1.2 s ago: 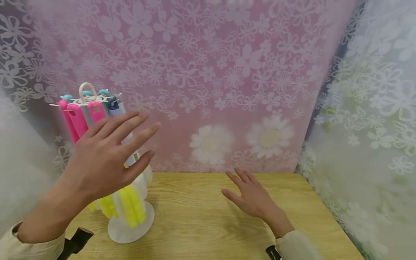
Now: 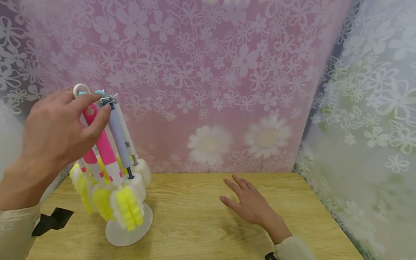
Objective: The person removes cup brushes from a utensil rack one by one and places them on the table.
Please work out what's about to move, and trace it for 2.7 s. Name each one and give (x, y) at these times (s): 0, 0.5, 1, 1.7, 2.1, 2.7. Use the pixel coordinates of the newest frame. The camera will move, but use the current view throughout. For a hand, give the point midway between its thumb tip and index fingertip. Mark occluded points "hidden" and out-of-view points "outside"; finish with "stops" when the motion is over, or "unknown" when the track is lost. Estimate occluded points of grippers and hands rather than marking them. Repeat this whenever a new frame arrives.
blue-handled white sponge brush: (123, 150) (123, 150) (123, 150) (123, 150) (119, 147) (134, 146)
left hand: (107, 104) (100, 110) (93, 110) stops
right hand: (227, 188) (218, 175) (187, 154) (127, 149) (127, 150) (140, 150)

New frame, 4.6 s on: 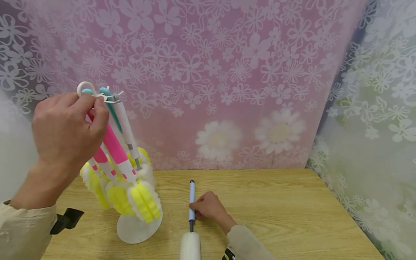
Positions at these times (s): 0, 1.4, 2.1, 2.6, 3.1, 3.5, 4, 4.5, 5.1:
white-handled white sponge brush: (132, 149) (132, 149) (132, 149) (129, 150) (125, 155) (126, 153) (129, 155) (162, 149) (203, 157)
teal-handled yellow sponge brush: (122, 136) (122, 136) (122, 136) (114, 138) (132, 140) (132, 142) (132, 142) (132, 142) (130, 149)
right hand: (195, 208) (195, 201) (158, 153) (142, 148) (132, 151) (128, 154) (133, 155) (164, 147) (205, 150)

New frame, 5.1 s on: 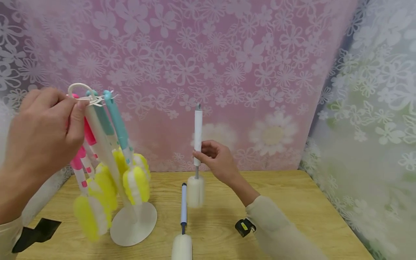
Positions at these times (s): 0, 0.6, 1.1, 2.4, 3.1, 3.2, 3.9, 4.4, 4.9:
white-handled white sponge brush: (198, 157) (211, 178) (215, 195) (203, 222) stops
teal-handled yellow sponge brush: (125, 148) (122, 150) (118, 154) (118, 154) (118, 154) (118, 154) (118, 154) (118, 154) (112, 157)
left hand: (86, 111) (84, 108) (84, 113) (95, 111) (96, 113) (96, 112) (90, 111) (89, 116) (85, 121)
right hand: (199, 151) (213, 167) (215, 181) (205, 209) (209, 208) (211, 205) (187, 173) (133, 157) (120, 148)

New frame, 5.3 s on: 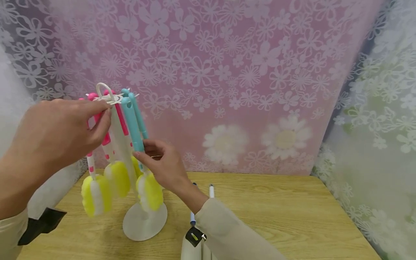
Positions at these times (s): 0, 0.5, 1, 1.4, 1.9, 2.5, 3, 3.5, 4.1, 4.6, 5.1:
teal-handled yellow sponge brush: (140, 154) (181, 167) (240, 192) (244, 212) (240, 222) (236, 224) stops
teal-handled yellow sponge brush: (146, 137) (146, 137) (146, 137) (146, 137) (146, 137) (146, 137) (146, 137) (148, 144) (140, 153) stops
left hand: (104, 120) (109, 118) (116, 114) (113, 114) (114, 109) (115, 110) (115, 110) (115, 111) (113, 114) (112, 116) (115, 111)
right hand: (142, 148) (185, 154) (239, 172) (244, 192) (241, 204) (236, 208) (234, 209) (241, 207) (240, 192) (200, 168) (153, 148)

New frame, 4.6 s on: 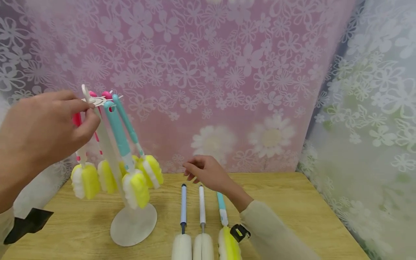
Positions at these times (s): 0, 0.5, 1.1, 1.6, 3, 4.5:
teal-handled yellow sponge brush: (125, 155) (125, 155) (126, 154) (135, 156) (247, 184) (244, 223)
left hand: (94, 117) (97, 112) (96, 116) (94, 115) (99, 109) (103, 110)
right hand: (188, 168) (139, 149) (125, 150) (133, 150) (250, 169) (243, 210)

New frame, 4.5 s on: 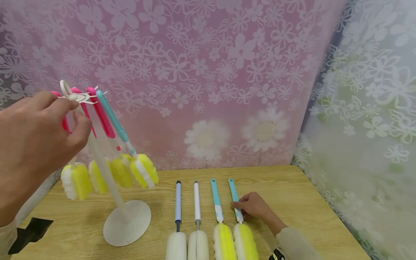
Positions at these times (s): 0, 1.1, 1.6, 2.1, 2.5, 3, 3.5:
teal-handled yellow sponge brush: (127, 141) (126, 142) (122, 152) (116, 156) (115, 156) (113, 154) (115, 152)
left hand: (82, 107) (74, 108) (73, 110) (73, 114) (69, 114) stops
right hand: (238, 206) (242, 202) (243, 195) (218, 181) (165, 165) (116, 152) (116, 147)

